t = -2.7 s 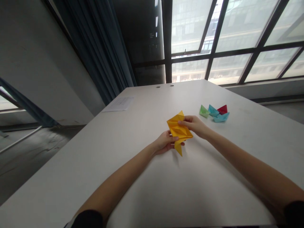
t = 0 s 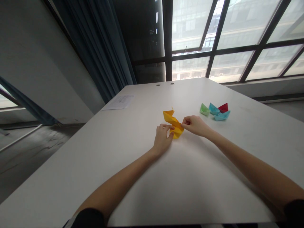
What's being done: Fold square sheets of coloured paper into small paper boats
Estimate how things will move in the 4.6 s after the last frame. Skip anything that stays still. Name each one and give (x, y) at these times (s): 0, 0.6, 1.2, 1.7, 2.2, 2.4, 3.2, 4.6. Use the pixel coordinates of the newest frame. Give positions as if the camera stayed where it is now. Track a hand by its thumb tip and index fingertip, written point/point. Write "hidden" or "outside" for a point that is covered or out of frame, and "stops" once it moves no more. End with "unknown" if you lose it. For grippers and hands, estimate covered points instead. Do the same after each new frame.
yellow origami paper: (174, 125) (176, 127) (175, 130) (177, 129) (175, 126) (175, 127) (167, 139) (165, 137)
left hand: (172, 133)/(173, 128) (173, 127)/(175, 130) (169, 124)/(173, 124) (169, 125)/(174, 124) (162, 124)/(164, 122) (162, 123)/(163, 121) (160, 125)/(159, 127) (150, 124)/(150, 122)
right hand: (183, 125)/(186, 129) (178, 123)/(176, 126) (185, 127)/(179, 116) (188, 126)/(182, 121) (189, 121)/(187, 119) (191, 123)/(186, 121) (183, 148)/(176, 142) (186, 152)/(182, 148)

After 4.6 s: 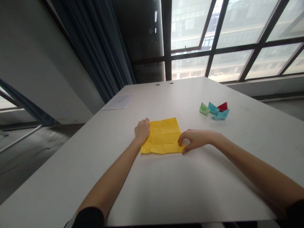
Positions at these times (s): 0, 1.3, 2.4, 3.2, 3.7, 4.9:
yellow origami paper: (163, 136) hidden (170, 135) stops
light blue origami paper: (221, 115) hidden (183, 131) (172, 127) (170, 121) (177, 133)

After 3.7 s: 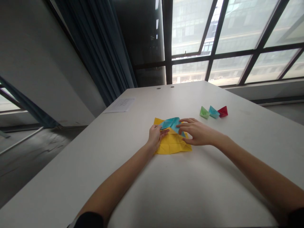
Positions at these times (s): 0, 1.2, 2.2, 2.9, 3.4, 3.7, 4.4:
light blue origami paper: (172, 125) (179, 137) (180, 133) (182, 133) (184, 138) (184, 136) (186, 134)
left hand: (163, 126)/(160, 126) (174, 133)/(174, 126) (180, 138)/(180, 137) (182, 136)/(179, 135) (183, 137)/(181, 132) (178, 135)/(177, 135) (181, 139)/(180, 140)
right hand: (184, 138)/(180, 136) (183, 130)/(184, 132) (189, 116)/(191, 118) (183, 132)/(176, 126) (188, 124)/(186, 125) stops

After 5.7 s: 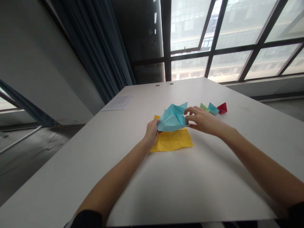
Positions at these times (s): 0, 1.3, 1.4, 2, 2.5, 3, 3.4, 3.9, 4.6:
light blue origami paper: (173, 118) (178, 129) (177, 128) (174, 127) (170, 120) (170, 126) (168, 133) (168, 135) (168, 136)
left hand: (161, 120)/(160, 122) (165, 122)/(165, 122) (168, 122)/(168, 123) (160, 119)/(159, 121) (147, 118)/(147, 119) (148, 113)/(147, 115) (153, 115)/(152, 119) (159, 128)/(159, 117) (159, 133)/(164, 125)
right hand: (188, 124)/(188, 126) (189, 115)/(190, 116) (188, 117)/(189, 117) (191, 118)/(191, 120) (196, 119)/(197, 122) (194, 124)/(193, 128) (181, 126)/(179, 127) (180, 132)/(181, 122) (180, 137)/(177, 133)

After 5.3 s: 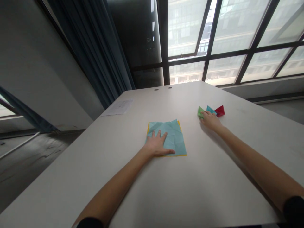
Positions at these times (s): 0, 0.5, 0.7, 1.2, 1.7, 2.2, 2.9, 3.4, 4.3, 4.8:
yellow origami paper: (172, 156) (165, 153) stops
light blue origami paper: (168, 137) (164, 135) (155, 132) stops
green origami paper: (201, 112) (190, 115) (173, 118) (169, 126) (173, 133) (170, 136) (177, 139) (172, 133) (164, 125) (163, 124)
left hand: (174, 153)/(167, 132) (170, 147)/(163, 131) (170, 134)/(166, 124) (171, 126)/(170, 124) (174, 131)/(173, 125) (170, 134)/(172, 128) (175, 137)/(175, 134) (169, 126)/(171, 132) (157, 124)/(161, 125) (157, 120)/(160, 125)
right hand: (201, 119)/(201, 113) (197, 117)/(194, 116) (185, 122)/(182, 119) (176, 132)/(174, 128) (177, 132)/(177, 133) (178, 129)/(179, 133) (180, 122)/(181, 125) (178, 135)/(175, 126) (180, 129)/(178, 131) (180, 127)/(183, 128)

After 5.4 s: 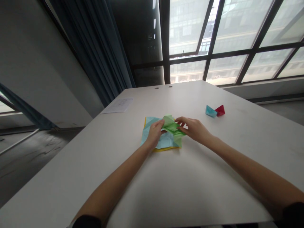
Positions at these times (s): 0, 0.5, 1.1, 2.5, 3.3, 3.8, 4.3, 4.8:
green origami paper: (172, 127) (179, 134) (178, 134) (166, 121) (181, 127) (184, 120) (180, 123) (181, 123)
left hand: (165, 119)/(169, 123) (172, 123)/(171, 122) (175, 130)/(174, 126) (157, 123)/(155, 119) (174, 130)/(171, 124) (172, 132)/(172, 127) (170, 129)/(167, 126) (162, 123)/(161, 123)
right hand: (179, 127)/(176, 123) (179, 127)/(177, 127) (178, 127)/(178, 129) (182, 122)/(184, 124) (183, 117)/(180, 117) (188, 113)/(186, 116) (185, 113)/(182, 115) (185, 115)/(185, 118)

